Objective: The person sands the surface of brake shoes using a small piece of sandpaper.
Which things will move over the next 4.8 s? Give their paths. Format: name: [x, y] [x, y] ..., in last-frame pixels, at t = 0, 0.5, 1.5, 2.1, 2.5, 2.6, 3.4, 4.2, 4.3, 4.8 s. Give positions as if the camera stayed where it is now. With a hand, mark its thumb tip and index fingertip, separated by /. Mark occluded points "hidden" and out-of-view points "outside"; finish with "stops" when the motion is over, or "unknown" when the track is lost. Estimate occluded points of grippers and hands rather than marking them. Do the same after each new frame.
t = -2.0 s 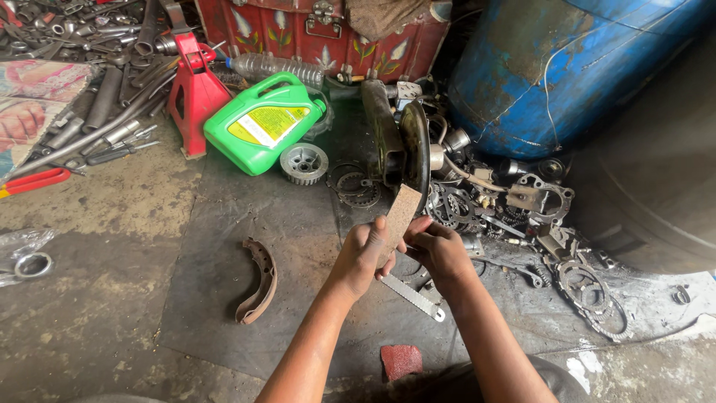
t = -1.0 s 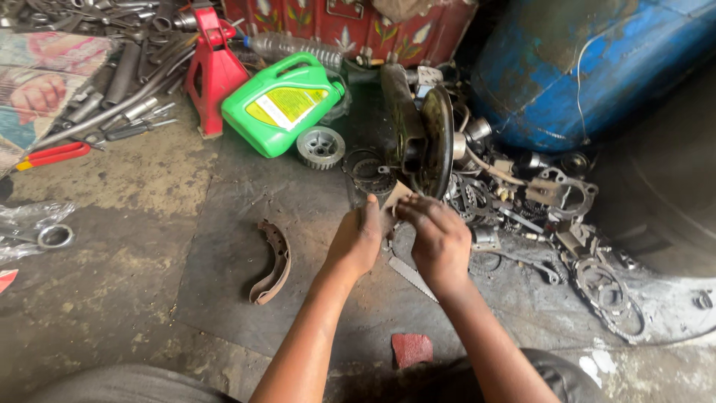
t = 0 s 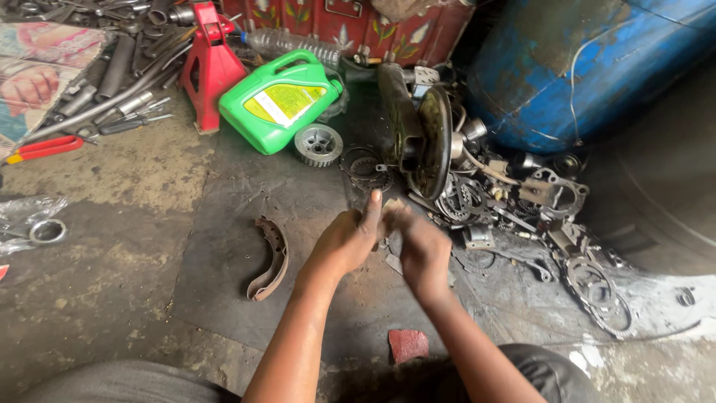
curved rusty brake shoe: [384, 224] [368, 233] [368, 237] [370, 242] [376, 217] [373, 203] [332, 234] [382, 228] [381, 224] [400, 209]
left hand: [376, 190]/[378, 237] [370, 196]/[363, 244] [368, 192]/[371, 234] [376, 203]/[388, 218] [375, 194]/[373, 206] [368, 188]/[368, 201] [345, 215]/[333, 235] [372, 206]/[365, 228] [368, 204]/[365, 226] [378, 200]/[379, 225]
right hand: [405, 228]/[394, 225] [391, 224]/[383, 218] [401, 230]/[388, 223] [414, 227]/[398, 217] [415, 214]/[407, 207] [416, 210]/[412, 207] [405, 219]/[398, 214] [404, 232]/[393, 223] [410, 232]/[395, 215] [435, 209]/[422, 206]

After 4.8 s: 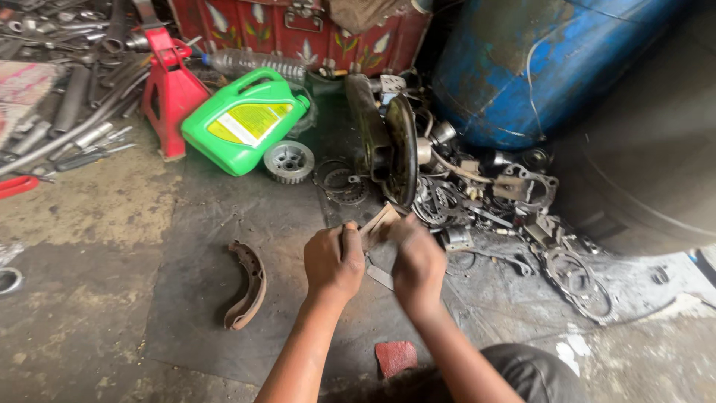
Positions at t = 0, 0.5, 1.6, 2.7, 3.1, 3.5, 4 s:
curved rusty brake shoe: [374, 228] [368, 234] [362, 240] [348, 209] [361, 220] [347, 214] [353, 212]
small folded red sandpaper: hidden hidden hidden [378, 243] [388, 236] [368, 261] [377, 248]
left hand: [350, 222]/[354, 245] [354, 225]/[355, 250] [348, 223]/[348, 247] [345, 216]/[349, 203] [361, 221]/[361, 220] [346, 214]/[343, 211] [358, 216]/[362, 206]
right hand: [407, 226]/[394, 225] [391, 241]/[379, 236] [385, 242]/[379, 244] [390, 232]/[388, 215] [394, 229]/[394, 213] [365, 251]/[366, 250] [372, 252]/[371, 249]

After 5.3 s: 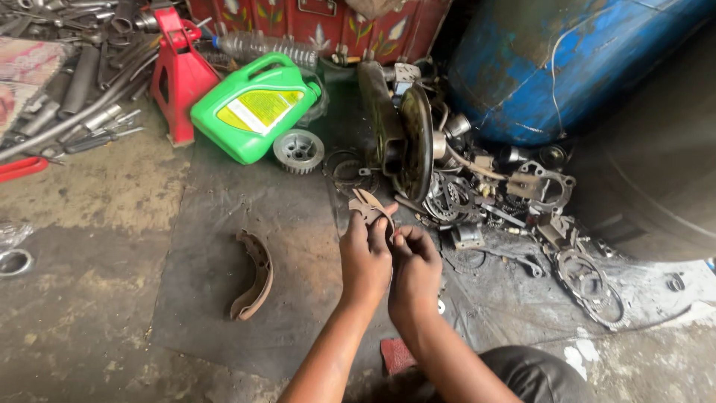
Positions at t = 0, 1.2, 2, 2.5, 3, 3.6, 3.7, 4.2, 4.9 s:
curved rusty brake shoe: [376, 212] [363, 199] [362, 209] [377, 216] [382, 218] [374, 219] [374, 218] [374, 212] [361, 206]
small folded red sandpaper: hidden hidden hidden [393, 235] [392, 238] [391, 241] [391, 242] [389, 246] [385, 251]
left hand: [378, 221]/[382, 213] [366, 208]/[370, 203] [367, 212]/[370, 206] [376, 224]/[382, 212] [382, 223]/[384, 212] [376, 222]/[382, 220] [375, 224]/[382, 222] [377, 216]/[380, 209] [366, 214]/[368, 204]
right hand: [399, 253]/[395, 248] [382, 257]/[380, 251] [377, 271]/[375, 262] [394, 239]/[387, 237] [394, 253]/[388, 250] [391, 263]/[388, 258] [398, 250]/[394, 247] [388, 261]/[379, 251] [379, 248]/[380, 245]

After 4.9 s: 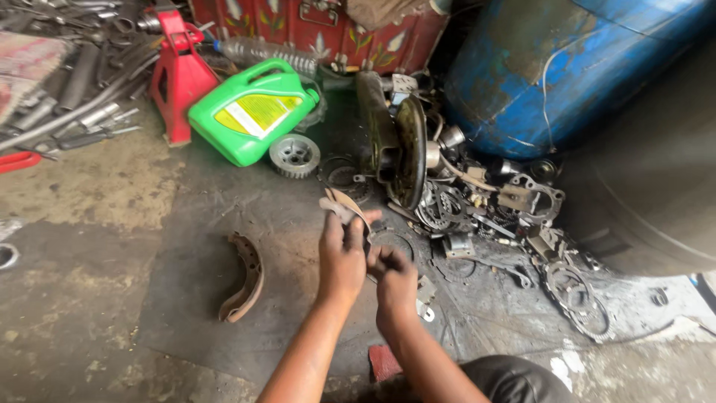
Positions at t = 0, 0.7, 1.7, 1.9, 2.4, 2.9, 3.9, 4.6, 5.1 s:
curved rusty brake shoe: [354, 214] [352, 208] [350, 226] [357, 223] [352, 225] [319, 221] [310, 222] [292, 222] [291, 219]
small folded red sandpaper: [375, 260] [375, 237] [367, 276] [380, 238] [348, 301] [360, 262] [359, 253] [333, 287] [337, 277]
left hand: [358, 222]/[360, 212] [353, 218]/[359, 205] [352, 224]/[354, 210] [359, 233]/[356, 216] [344, 214]/[352, 203] [288, 200]/[335, 196] [283, 199]/[310, 196] [262, 215]/[292, 208] [261, 216]/[290, 205]
right hand: [369, 256]/[370, 253] [377, 251]/[380, 251] [376, 255]/[375, 260] [380, 248]/[379, 246] [351, 290]/[347, 284] [367, 253]/[364, 257] [370, 242]/[364, 232] [334, 273]/[331, 272] [343, 266]/[339, 264]

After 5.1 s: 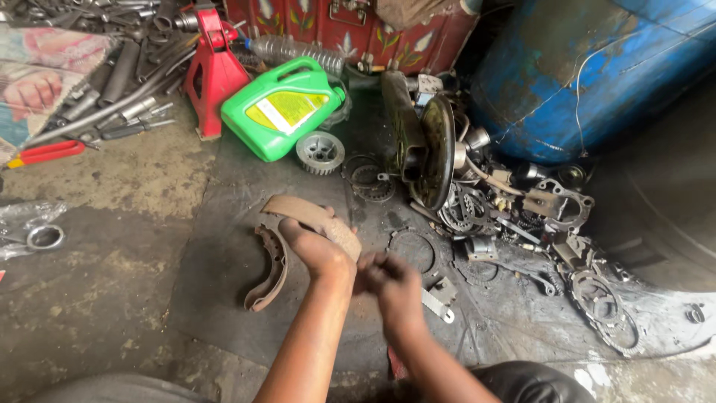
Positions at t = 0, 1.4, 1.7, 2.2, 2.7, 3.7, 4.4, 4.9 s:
curved rusty brake shoe: [319, 219] [351, 209] [350, 216] [339, 213] [346, 207] [356, 211] [369, 212] [380, 219]
small folded red sandpaper: [361, 278] hidden [425, 213] [358, 274] [364, 271] [376, 248] [380, 238] [384, 268]
left hand: [291, 215]/[318, 206] [333, 201]/[348, 203] [332, 207]/[343, 207] [324, 204]/[338, 205] [332, 203]/[347, 205] [338, 204]/[357, 207] [353, 207]/[371, 214] [372, 207]/[387, 218]
right hand: [367, 267]/[364, 265] [384, 247]/[387, 250] [425, 225]/[416, 222] [358, 261]/[358, 259] [367, 257]/[366, 253] [378, 244]/[379, 241] [383, 242]/[386, 240] [391, 251]/[392, 251]

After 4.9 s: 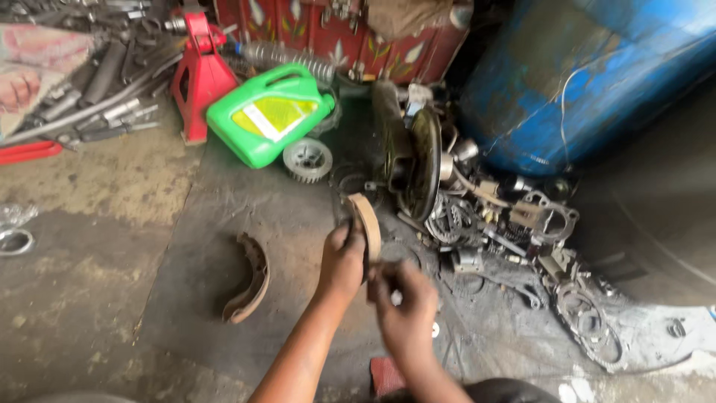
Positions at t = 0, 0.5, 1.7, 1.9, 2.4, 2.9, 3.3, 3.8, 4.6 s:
curved rusty brake shoe: [370, 229] [389, 230] [399, 252] [401, 250] [407, 246] [414, 253] [412, 252] stops
small folded red sandpaper: [374, 280] [404, 257] [420, 246] [419, 249] [419, 249] [426, 241] [431, 262] [423, 243] [421, 242]
left hand: [363, 217]/[377, 228] [385, 223]/[386, 224] [398, 238]/[391, 252] [399, 238]/[389, 251] [406, 233]/[398, 243] [409, 240]/[400, 254] [415, 241]/[411, 239] [408, 243]/[400, 258] [403, 238]/[399, 258]
right hand: [381, 262]/[382, 262] [412, 242]/[408, 245] [425, 235]/[425, 227] [424, 237]/[426, 222] [428, 241]/[432, 238] [426, 242]/[428, 242] [425, 249]/[427, 252] [427, 246]/[429, 250] [425, 244]/[425, 256]

